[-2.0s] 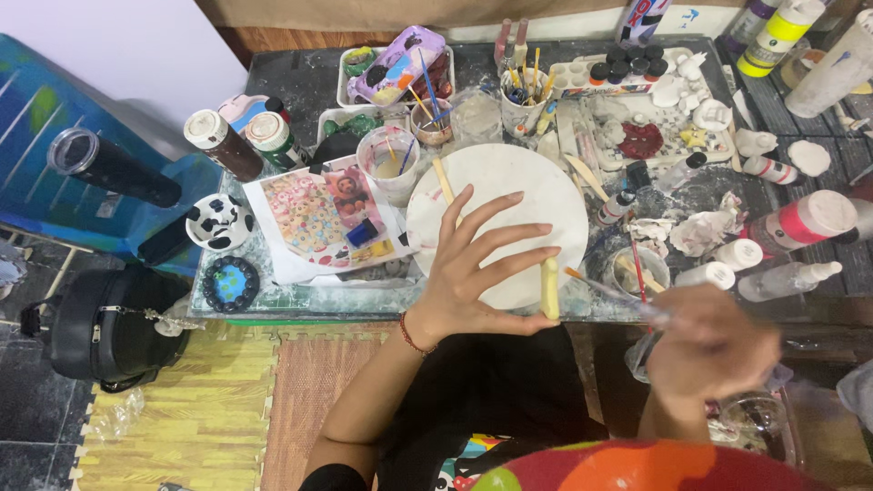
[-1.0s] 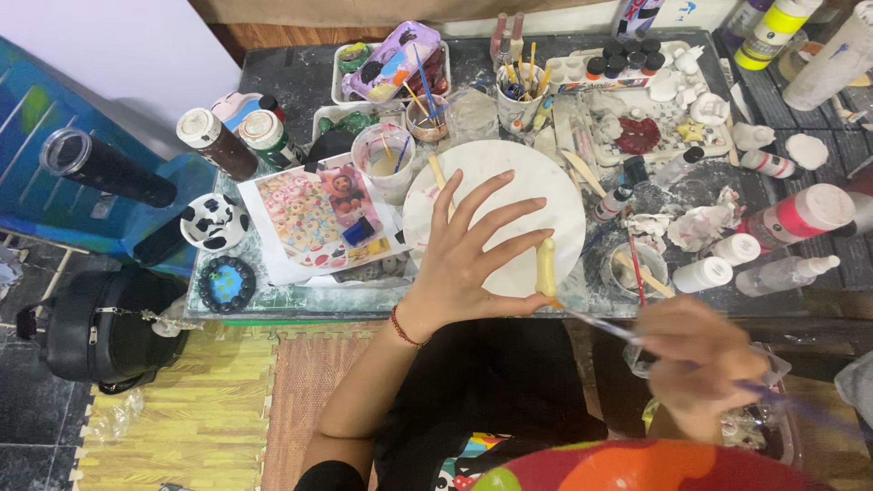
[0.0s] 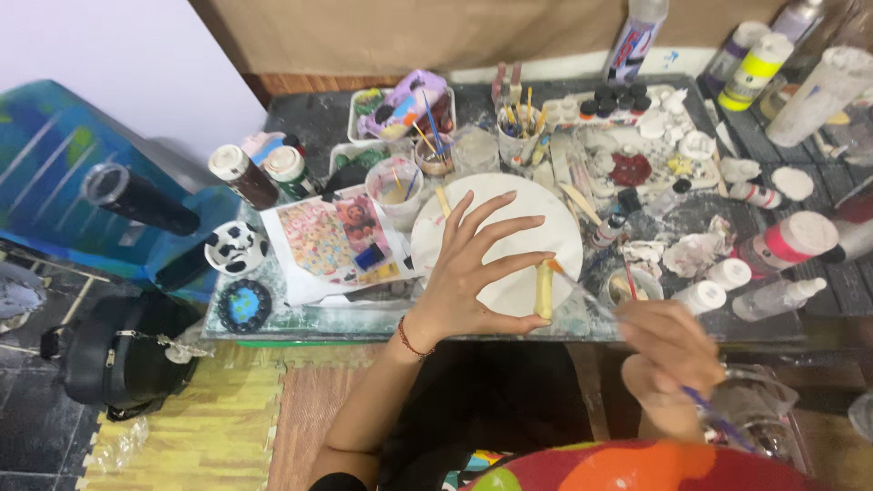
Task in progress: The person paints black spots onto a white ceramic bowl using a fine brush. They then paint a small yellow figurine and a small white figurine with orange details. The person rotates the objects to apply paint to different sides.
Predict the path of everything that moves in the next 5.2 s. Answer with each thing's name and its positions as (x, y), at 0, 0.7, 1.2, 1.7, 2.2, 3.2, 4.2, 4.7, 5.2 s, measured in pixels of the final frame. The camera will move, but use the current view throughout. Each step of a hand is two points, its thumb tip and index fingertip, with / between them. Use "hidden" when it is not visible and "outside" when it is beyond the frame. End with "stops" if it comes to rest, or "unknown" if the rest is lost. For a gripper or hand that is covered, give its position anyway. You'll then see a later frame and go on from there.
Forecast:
yellow bone-shaped figurine: (543, 291) (544, 272) (547, 277) (552, 277) (545, 278) (535, 278) stops
blue-handled flat paintbrush: (652, 359) (679, 391) (699, 316) (704, 370) (661, 360) (619, 383) (631, 313) (625, 361) (628, 343)
left hand: (544, 320)/(549, 261) (548, 302)/(548, 241) (555, 306)/(550, 245) (556, 303)/(553, 245) (550, 297)/(541, 247) (533, 302)/(525, 249) (525, 299)/(521, 252) stops
right hand: (645, 358)/(632, 330) (675, 388)/(630, 347) (741, 313)/(681, 306) (715, 373)/(669, 330) (647, 340)/(630, 323) (575, 351)/(586, 338) (628, 295)/(609, 303) (608, 348)/(598, 332) (618, 335)/(605, 321)

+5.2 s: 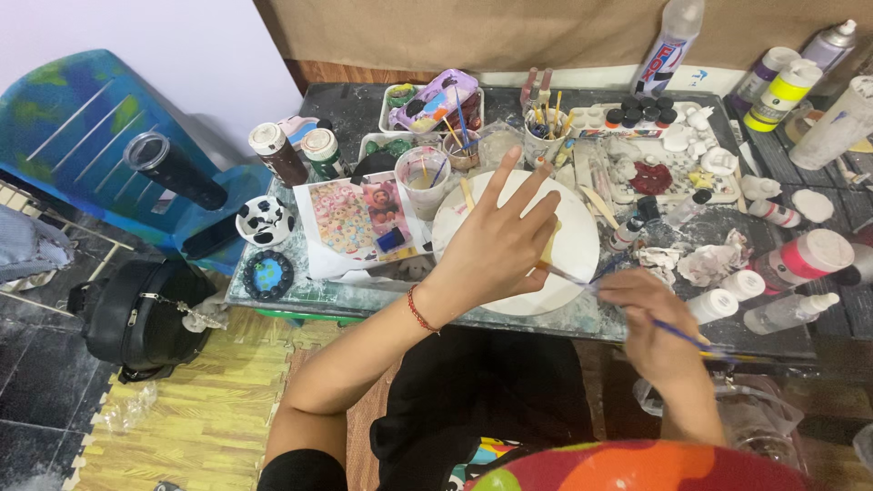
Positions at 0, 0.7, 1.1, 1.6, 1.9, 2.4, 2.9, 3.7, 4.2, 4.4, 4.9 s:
yellow bone-shaped figurine: (548, 248) (549, 257) (549, 260) (549, 255) (555, 251) (557, 251) (558, 254) (525, 229) (521, 222) (523, 219) (524, 209)
blue-handled flat paintbrush: (638, 315) (670, 297) (671, 293) (688, 304) (692, 339) (682, 343) (695, 351) (657, 338) (594, 340) (579, 340) (625, 331)
left hand: (539, 266)/(538, 225) (539, 282)/(540, 233) (545, 282)/(546, 234) (541, 273)/(561, 230) (545, 262)/(571, 224) (550, 261)/(576, 227) (551, 268)/(577, 227) (480, 225)/(561, 221) (477, 226)/(549, 214) (480, 228)/(556, 209) (491, 219)/(552, 180)
right hand: (630, 305)/(618, 295) (659, 286)/(641, 274) (659, 282)/(642, 270) (695, 302)/(674, 288) (706, 340)/(672, 306) (693, 348)/(674, 316) (704, 348)/(671, 315) (667, 366)/(642, 315) (603, 350)/(600, 328) (583, 352)/(583, 332) (634, 347)/(620, 315)

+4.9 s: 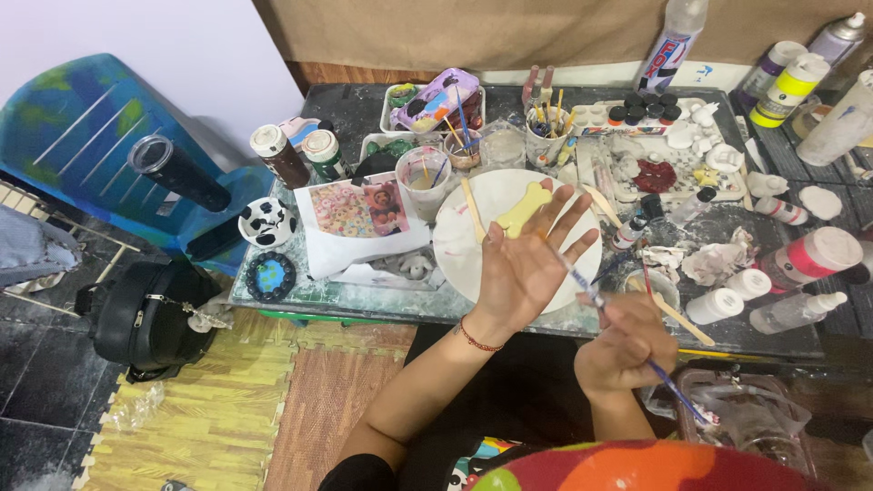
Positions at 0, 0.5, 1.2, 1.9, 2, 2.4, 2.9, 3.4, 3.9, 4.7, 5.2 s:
yellow bone-shaped figurine: (522, 210) (524, 213) (519, 215) (544, 230) (544, 230) (544, 228) (534, 226) (519, 237) (507, 239) (342, 147) (272, 103)
blue-handled flat paintbrush: (625, 331) (614, 314) (643, 286) (613, 284) (613, 284) (628, 288) (628, 311) (680, 317) (659, 319) (460, 133) (417, 75)
left hand: (489, 221)/(550, 181) (497, 231)/(541, 183) (500, 231)/(531, 192) (512, 241)/(556, 220) (513, 242)/(556, 220) (509, 238)/(560, 221) (507, 237)/(543, 214) (519, 264)/(524, 211) (533, 282)/(504, 215) (358, 177)/(332, 136) (287, 124)/(266, 101)
right hand: (634, 348)/(619, 315) (655, 333)/(625, 302) (690, 286)/(649, 285) (641, 287)/(639, 288) (641, 292)/(637, 291) (660, 299)/(657, 299) (651, 320)/(665, 311) (717, 312)/(711, 317) (665, 319)/(669, 306) (457, 126)/(468, 131) (405, 67)/(407, 74)

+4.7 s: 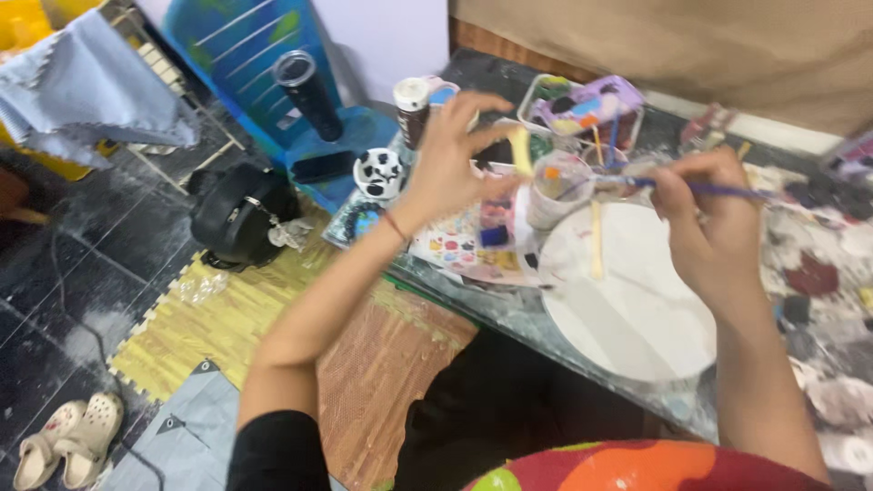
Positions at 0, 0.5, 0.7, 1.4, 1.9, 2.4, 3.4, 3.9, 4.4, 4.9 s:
yellow bone-shaped figurine: (521, 151) (450, 76) (502, 80) (517, 99) (526, 110) (524, 108) (525, 108) (518, 111) stops
blue-handled flat paintbrush: (662, 184) (621, 96) (639, 80) (628, 70) (635, 79) (635, 85) (623, 88) (644, 105) (755, 146) (577, 163)
left hand: (519, 184)/(513, 135) (455, 99)/(444, 70) (504, 101)/(496, 75) (525, 123)/(517, 99) (513, 128)/(526, 100) (509, 127)/(527, 106) (514, 119)/(527, 101) (543, 113)/(550, 107) (564, 168)/(587, 134) (521, 158)/(520, 151)
right hand: (664, 176)/(672, 184) (613, 85)/(608, 92) (629, 71)/(615, 79) (623, 64)/(610, 73) (622, 70)/(611, 77) (621, 77)/(609, 83) (604, 91)/(608, 93) (628, 109)/(640, 105) (733, 151)/(731, 153) (593, 155)/(599, 149)

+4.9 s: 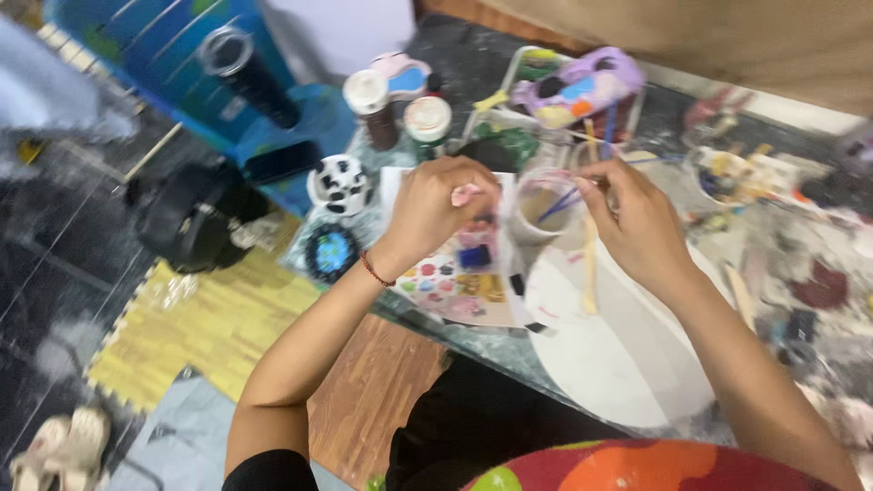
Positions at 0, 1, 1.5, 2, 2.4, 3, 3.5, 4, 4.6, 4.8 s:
white and orange figurine keychain: hidden hidden hidden hidden hidden (733, 219) (790, 239) (863, 388) outside outside
left hand: (491, 198)/(490, 190) (676, 213)/(727, 202) (657, 230)/(704, 215) (651, 238)/(694, 215) (651, 240)/(692, 216) (652, 242)/(687, 218) (694, 264)/(723, 223) (818, 408)/(838, 367) outside outside
right hand: (581, 189)/(588, 178) (697, 211)/(749, 207) (711, 204)/(745, 193) (706, 207)/(746, 196) (711, 207)/(741, 195) (714, 209)/(750, 197) (823, 233)/(865, 224) outside outside outside

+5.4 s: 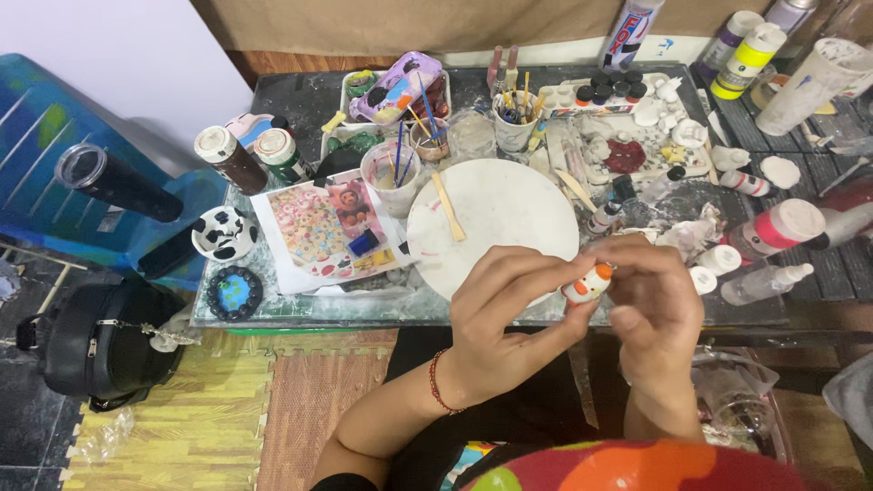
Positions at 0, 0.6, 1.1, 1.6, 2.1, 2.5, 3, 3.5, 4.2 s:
white and orange figurine keychain: (588, 282) (592, 284) (587, 280) (587, 274) (587, 275) (588, 270) (574, 260) stops
left hand: (588, 304)/(581, 265) (590, 307)/(586, 273) (587, 305)/(580, 263) (582, 300)/(580, 255) (587, 305)/(580, 256) (584, 298)/(578, 252) (568, 287)/(564, 230) (572, 293)/(571, 251) (568, 290)/(566, 250)
right hand: (618, 306)/(612, 261) (595, 294)/(609, 260) (594, 287)/(601, 261) (609, 282)/(603, 258) (599, 275)/(599, 254) (595, 276)/(598, 256) (601, 254)/(591, 237) (605, 276)/(602, 260) (566, 278)/(590, 257)

